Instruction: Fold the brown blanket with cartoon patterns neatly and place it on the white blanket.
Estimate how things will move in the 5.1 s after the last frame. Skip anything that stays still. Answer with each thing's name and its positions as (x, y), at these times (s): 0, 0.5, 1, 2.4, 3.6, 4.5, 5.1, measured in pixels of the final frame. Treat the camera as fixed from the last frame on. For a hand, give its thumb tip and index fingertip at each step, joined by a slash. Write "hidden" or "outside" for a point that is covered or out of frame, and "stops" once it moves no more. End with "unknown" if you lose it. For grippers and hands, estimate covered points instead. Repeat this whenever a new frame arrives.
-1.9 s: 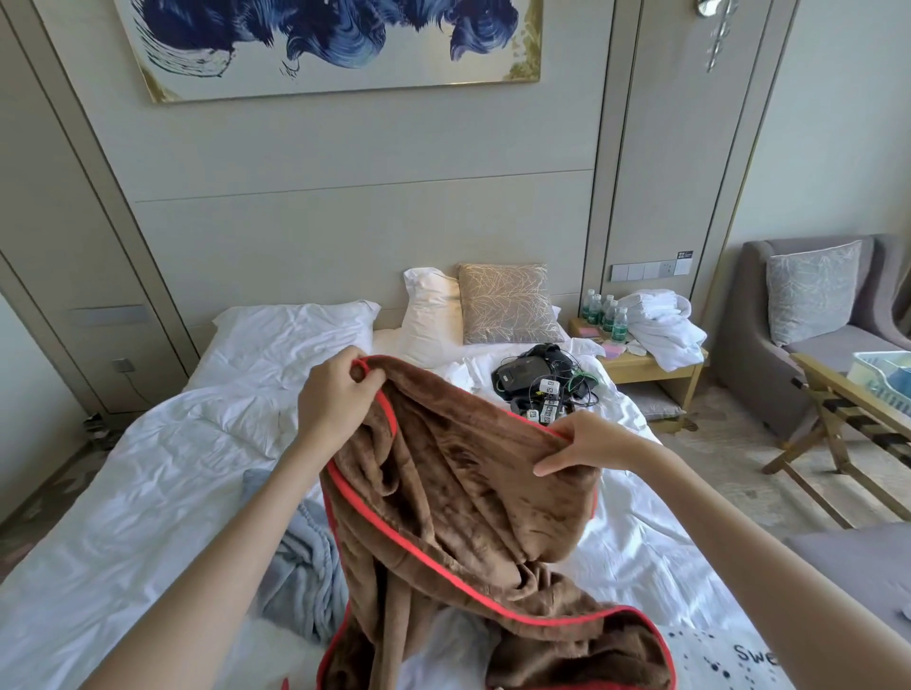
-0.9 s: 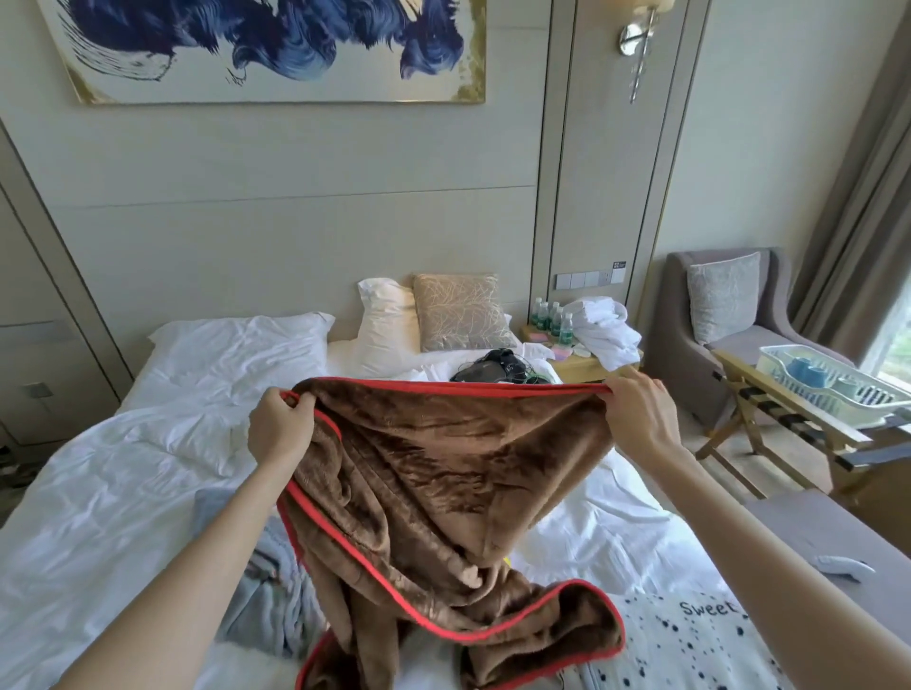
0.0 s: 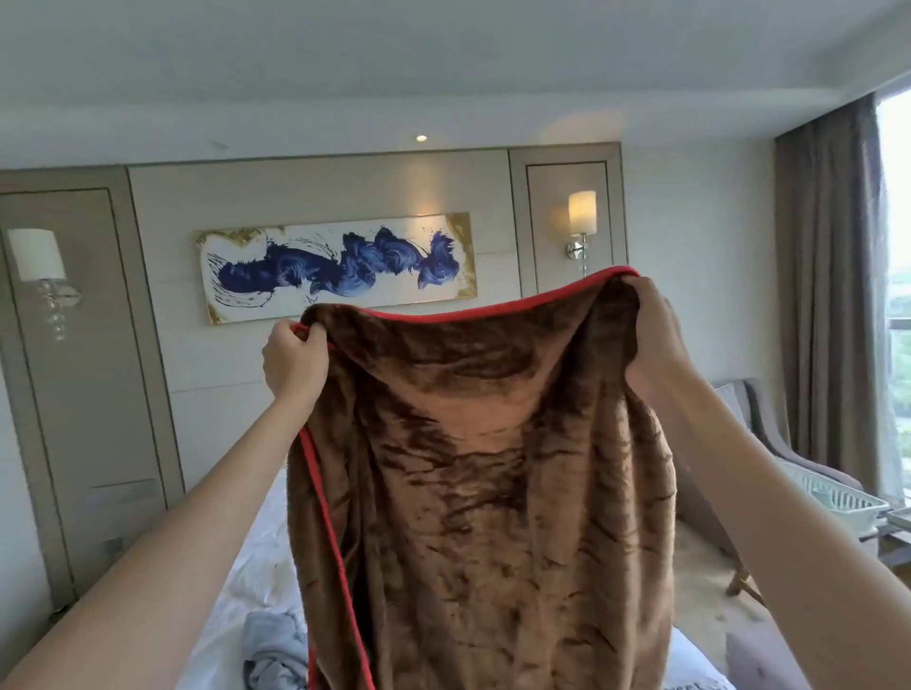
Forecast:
brown cartoon blanket with red trim: (481, 491) (493, 631) outside outside outside outside hidden
left hand: (313, 322)/(307, 332) (344, 442)/(337, 454) outside (492, 665)/(488, 658) (383, 659)/(371, 661) outside unknown
right hand: (622, 281)/(605, 292) (605, 411)/(592, 412) (647, 626)/(642, 638) (531, 689)/(523, 681) outside outside unknown

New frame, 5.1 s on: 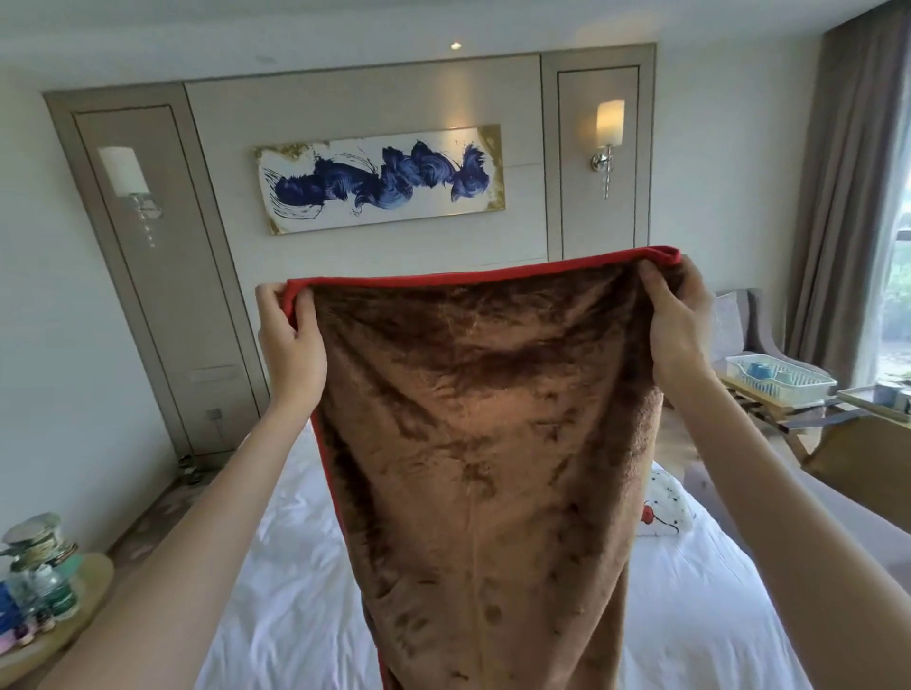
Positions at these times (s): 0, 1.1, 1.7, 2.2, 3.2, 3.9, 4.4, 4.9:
brown cartoon blanket with red trim: (484, 462) (448, 590) (458, 587) (437, 585) (425, 598) (469, 440) (491, 411) (489, 460)
left hand: (300, 287)/(301, 295) (376, 444)/(393, 459) (446, 462)/(454, 458) (407, 459)/(419, 454) (369, 464)/(358, 466) (410, 316)/(411, 326) (455, 351)/(455, 351) (463, 423)/(463, 424)
right hand: (648, 258)/(646, 259) (496, 452)/(485, 453) (455, 456)/(443, 448) (473, 482)/(451, 491) (463, 487)/(484, 470) (496, 313)/(491, 311) (498, 344)/(506, 344) (495, 418)/(504, 418)

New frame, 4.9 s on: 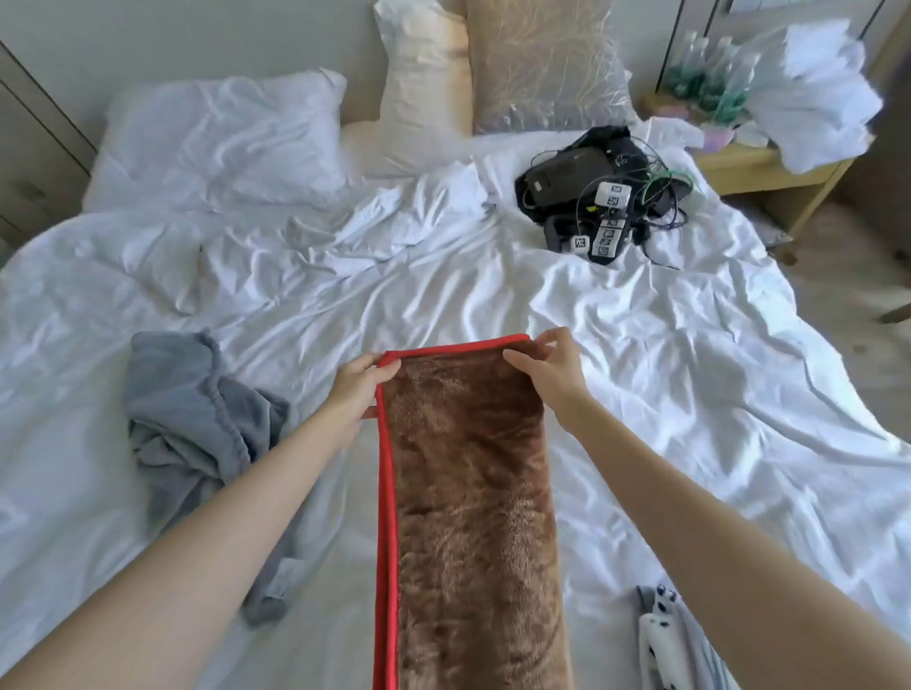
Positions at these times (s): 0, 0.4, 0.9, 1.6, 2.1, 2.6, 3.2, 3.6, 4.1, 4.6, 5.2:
brown cartoon blanket with red trim: (470, 519) (476, 555) outside outside outside outside outside outside outside outside outside
left hand: (401, 363)/(402, 362) (428, 409)/(427, 410) outside/(391, 688) outside outside outside outside outside outside outside outside
right hand: (506, 353)/(537, 347) (501, 395)/(528, 397) outside outside outside outside outside outside outside outside outside

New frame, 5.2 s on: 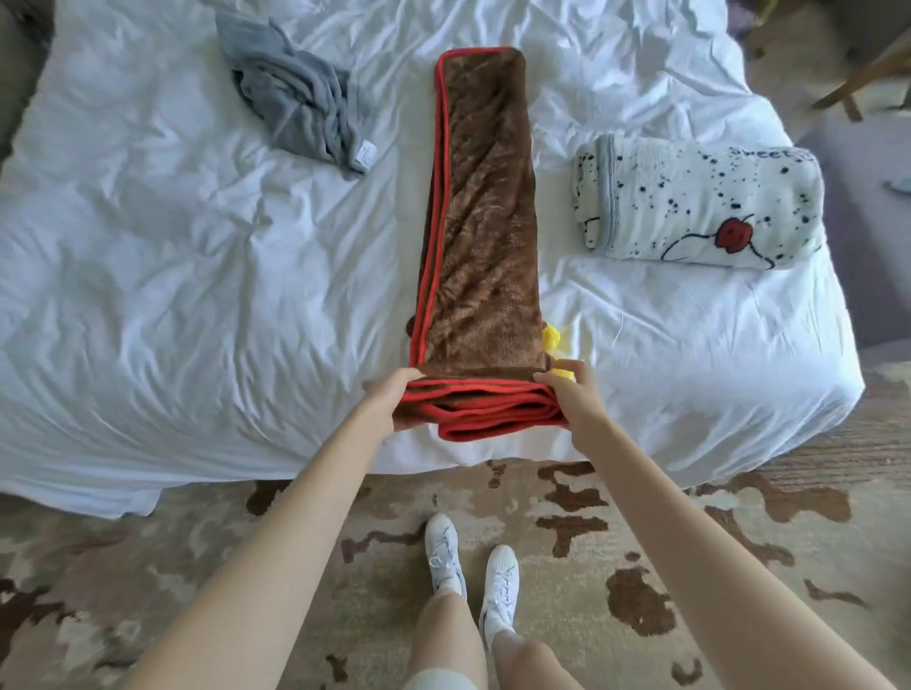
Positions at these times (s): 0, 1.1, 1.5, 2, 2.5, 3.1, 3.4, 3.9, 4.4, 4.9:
brown cartoon blanket with red trim: (481, 256) (482, 210) (479, 203) (484, 172) (484, 116) (481, 210) (480, 228) (480, 245) (478, 230) (475, 265)
left hand: (428, 377)/(419, 381) (444, 283)/(433, 282) (437, 213)/(430, 220) (453, 88)/(439, 99) (460, 29)/(453, 30) (437, 169)/(437, 172) (448, 191)/(433, 190) (470, 176)/(478, 179) (450, 212)/(463, 216) (407, 233)/(433, 288)
right hand: (538, 376)/(548, 367) (508, 271)/(526, 277) (495, 188)/(515, 199) (504, 89)/(521, 88) (513, 22)/(514, 19) (523, 170)/(528, 174) (522, 200)/(540, 191) (504, 154)/(505, 111) (508, 160)/(510, 133) (514, 272)/(492, 254)

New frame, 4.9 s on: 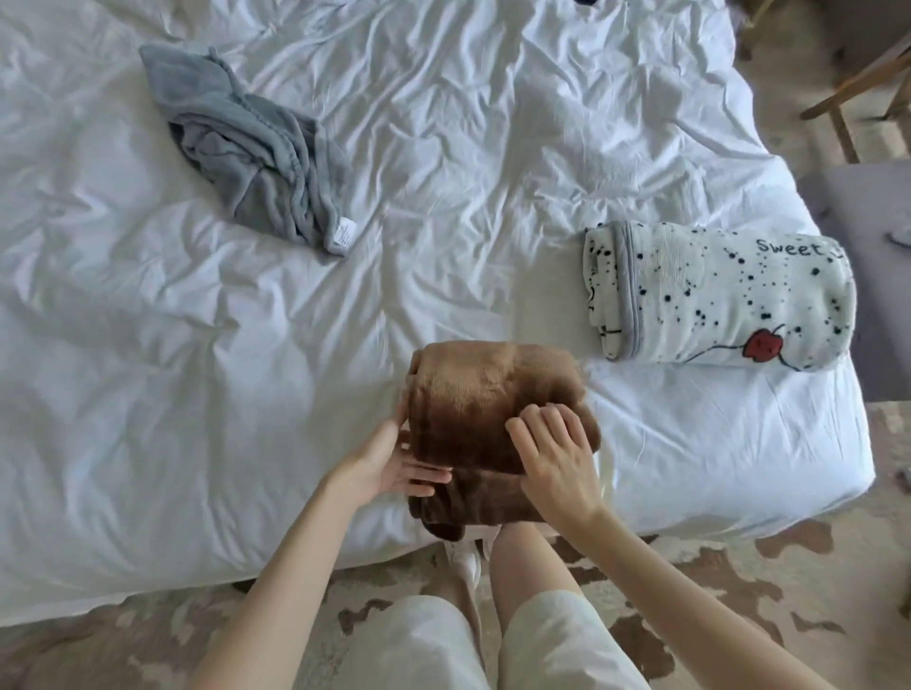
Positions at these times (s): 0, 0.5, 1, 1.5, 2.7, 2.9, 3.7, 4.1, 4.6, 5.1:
brown cartoon blanket with red trim: (495, 430) (500, 459) (497, 473) (496, 466) (502, 464) (510, 383) (496, 366) (503, 366) (515, 370) (520, 318)
left hand: (412, 390)/(443, 443) (465, 446)/(455, 432) (457, 464)/(417, 434) (475, 452)/(472, 414) (472, 478)/(459, 451) (476, 414)/(439, 356) (505, 413)/(500, 365) (470, 347)/(468, 335) (482, 326)/(479, 344) (465, 254)/(489, 282)
right hand: (544, 447)/(517, 426) (528, 520)/(514, 508) (521, 456)/(533, 417) (513, 470)/(519, 430) (529, 459)/(528, 427) (546, 405)/(555, 352) (555, 374)/(574, 375) (554, 382)/(588, 381) (564, 384)/(581, 381) (591, 319)/(588, 315)

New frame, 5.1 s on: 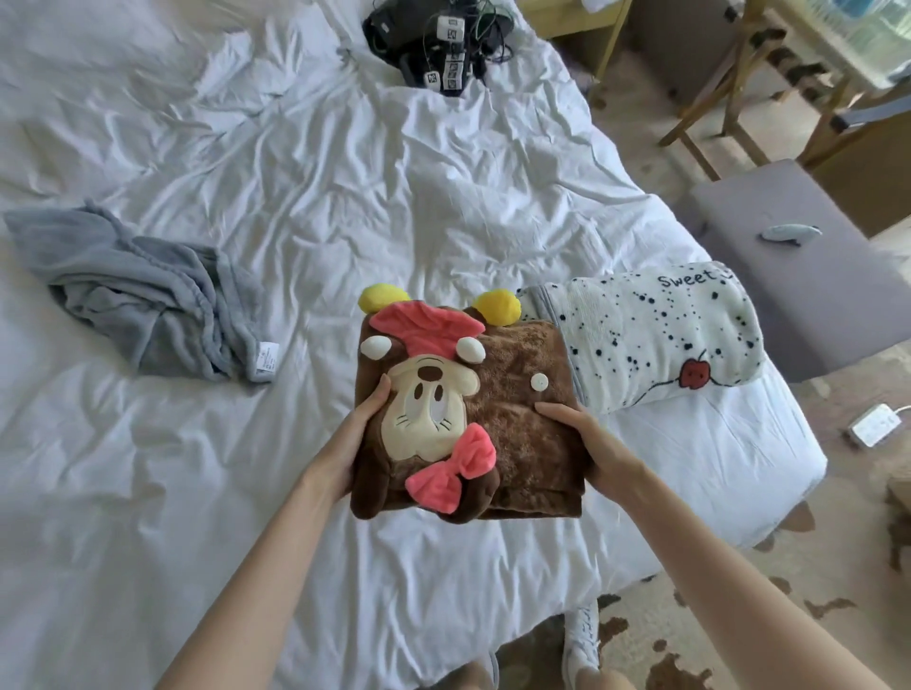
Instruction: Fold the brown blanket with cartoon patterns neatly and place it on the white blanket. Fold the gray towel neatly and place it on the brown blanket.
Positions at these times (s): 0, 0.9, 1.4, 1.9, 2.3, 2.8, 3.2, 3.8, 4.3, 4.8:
brown cartoon blanket with red trim: (467, 410) (648, 326) (644, 332) stops
gray towel: (149, 299) (149, 299) (149, 299) (149, 299) (149, 299) (149, 299) (149, 299) (161, 303) (177, 270) (280, 124)
left hand: (393, 375)/(425, 390) (620, 288)/(599, 300) (658, 277)/(634, 247) (640, 292)/(613, 271) (638, 271)/(621, 248) (392, 356)/(399, 350) (242, 423)/(247, 424) (236, 413)/(224, 381) (218, 286)/(224, 289) outside
right hand: (533, 410)/(530, 397) (748, 287)/(745, 294) (717, 270)/(712, 238) (681, 297)/(679, 268) (711, 248)/(695, 235) (500, 280)/(494, 260) (324, 381)/(317, 372) (268, 359)/(269, 354) (242, 215)/(259, 220) outside

